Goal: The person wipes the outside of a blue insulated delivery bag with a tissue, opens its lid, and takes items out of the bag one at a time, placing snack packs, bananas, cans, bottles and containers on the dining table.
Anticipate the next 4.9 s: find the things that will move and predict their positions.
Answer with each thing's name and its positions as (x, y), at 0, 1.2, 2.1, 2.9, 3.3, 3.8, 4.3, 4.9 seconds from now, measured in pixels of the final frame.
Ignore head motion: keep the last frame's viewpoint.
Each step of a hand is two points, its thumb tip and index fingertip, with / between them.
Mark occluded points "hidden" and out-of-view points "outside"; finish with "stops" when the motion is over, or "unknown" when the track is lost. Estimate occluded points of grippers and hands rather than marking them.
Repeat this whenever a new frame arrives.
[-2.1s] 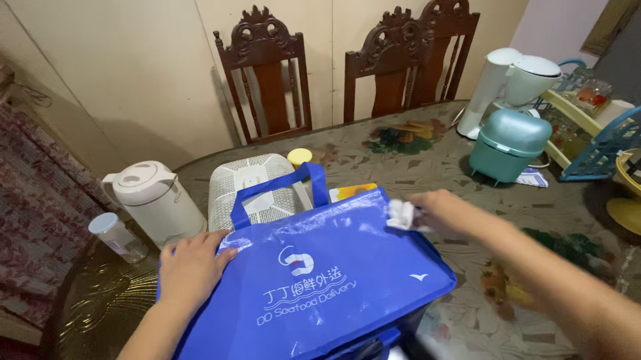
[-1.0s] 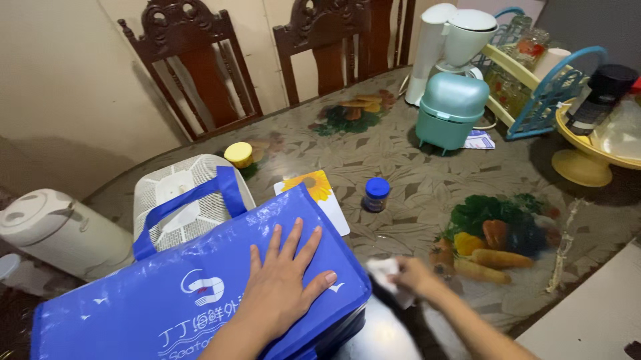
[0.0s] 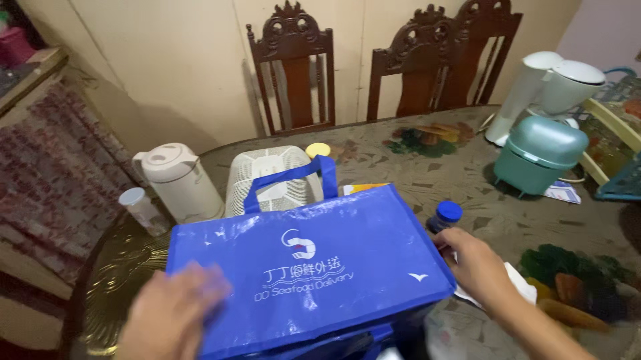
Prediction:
blue insulated delivery bag: (306, 270) (274, 267) (285, 271) (288, 277) (295, 286) (311, 293) (291, 273) (297, 294)
left hand: (213, 312)/(221, 289) (214, 211)/(229, 199) (242, 167)/(239, 68) (261, 178)/(249, 211) (273, 100)/(252, 134) (272, 79)/(240, 114) (252, 57)/(214, 92) (267, 106)/(224, 138)
right hand: (443, 253)/(442, 241) (304, 174)/(337, 156) (247, 192)/(232, 113) (290, 197)/(302, 193) (287, 112)/(293, 113) (282, 101)/(313, 97) (269, 77)/(298, 65) (284, 121)/(310, 111)

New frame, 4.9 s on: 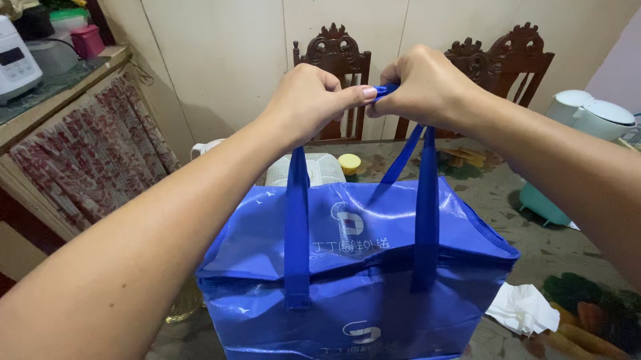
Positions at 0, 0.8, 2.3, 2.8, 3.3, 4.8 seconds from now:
blue insulated delivery bag: (356, 270) (342, 263) (347, 254) (347, 254) (351, 251) (358, 255)
left hand: (371, 97)/(326, 120) (362, 148)/(326, 164) (281, 181)/(304, 171) (330, 186)/(323, 181) (362, 146)/(349, 153) (356, 228)/(358, 217)
right hand: (374, 112)/(393, 108) (364, 159)/(383, 153) (375, 164)/(383, 155) (370, 175)/(372, 155) (380, 161)/(360, 125) (386, 352)/(333, 315)

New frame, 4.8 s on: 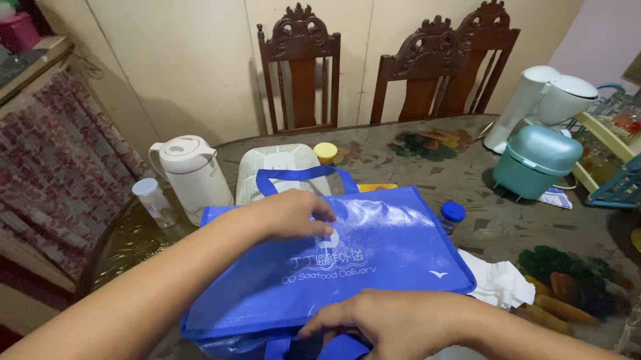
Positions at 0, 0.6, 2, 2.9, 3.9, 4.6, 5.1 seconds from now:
blue insulated delivery bag: (329, 265) (329, 261) (329, 268) (334, 265) (340, 266) (375, 258) (371, 259)
left hand: (327, 233)/(331, 219) (328, 244)/(335, 229) (333, 301)/(319, 255) (241, 264)/(229, 229) (219, 238)/(229, 241) (246, 229)/(250, 217) (244, 233)/(248, 217)
right hand: outside/(302, 339) outside (376, 295)/(363, 253) (305, 256)/(307, 214) (431, 199)/(443, 210) (453, 188)/(469, 189) (300, 219)/(314, 206)

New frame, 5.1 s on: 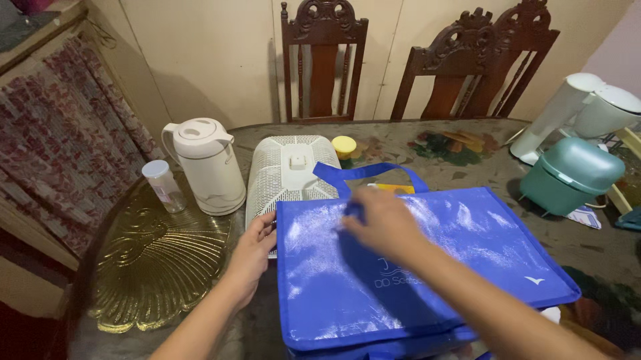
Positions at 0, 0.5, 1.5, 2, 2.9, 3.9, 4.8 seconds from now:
blue insulated delivery bag: (416, 270) (413, 274) (404, 275) (405, 268) (414, 244) (417, 248) (420, 250)
left hand: (278, 232)/(282, 214) (289, 240)/(283, 216) (294, 219)/(292, 201) (388, 222)/(376, 186) (500, 211)/(515, 203) (490, 190)/(489, 190) (481, 185)/(481, 186)
right hand: (344, 222)/(358, 209) (289, 222)/(299, 215) (304, 211)/(313, 212) (410, 215)/(419, 186) (487, 207)/(478, 203) (512, 203)/(510, 196) (593, 325)/(595, 313)

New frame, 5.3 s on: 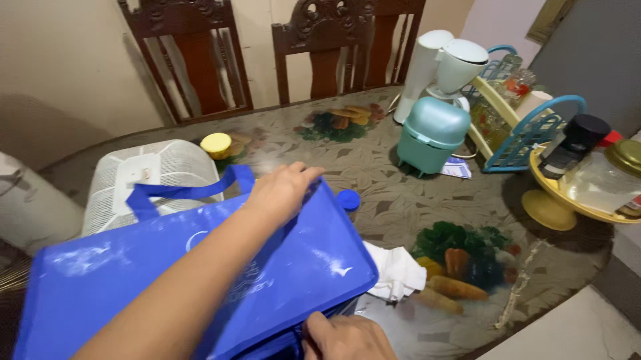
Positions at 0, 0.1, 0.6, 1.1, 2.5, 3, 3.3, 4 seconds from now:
blue insulated delivery bag: (205, 280) (209, 279) (202, 304) (202, 308) (202, 305) (203, 303) (205, 298) (217, 288)
left hand: (301, 192)/(318, 175) (296, 204)/(308, 189) outside outside outside outside (31, 299)/(32, 294) (49, 319)/(35, 269)
right hand: (312, 342)/(316, 329) (290, 351)/(296, 339) outside outside/(239, 356) outside/(143, 350) outside outside/(110, 358) (307, 307)/(262, 258)

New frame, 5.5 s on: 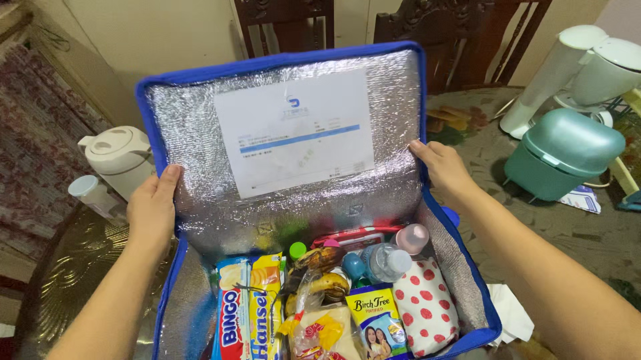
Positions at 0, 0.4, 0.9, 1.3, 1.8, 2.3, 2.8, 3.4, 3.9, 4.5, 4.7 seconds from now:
blue insulated delivery bag: (316, 240) (320, 244) (322, 262) (323, 265) (323, 265) (320, 280) (318, 283) (306, 279) stops
bunch of overripe brown bananas: (319, 260) (319, 260) (319, 260) (319, 260) (319, 260) (319, 260) (319, 260) (319, 260) (313, 258) (277, 234) (213, 230)
left hand: (173, 168)/(180, 183) (188, 178)/(173, 182) (188, 191)/(193, 197) (195, 197)/(190, 205) (215, 210)/(200, 197) (223, 244)/(205, 207) (222, 243)/(204, 212) (276, 299)/(283, 254) (294, 286)/(292, 251) (237, 251)/(239, 240) (151, 239)/(168, 227)
right hand: (415, 143)/(414, 160) (410, 152)/(411, 158) (408, 164)/(405, 154) (407, 169)/(409, 165) (400, 190)/(385, 166) (405, 201)/(391, 182) (407, 199)/(396, 182) (333, 270)/(308, 249) (316, 293)/(308, 263) (277, 243)/(267, 244) (205, 257)/(201, 254)

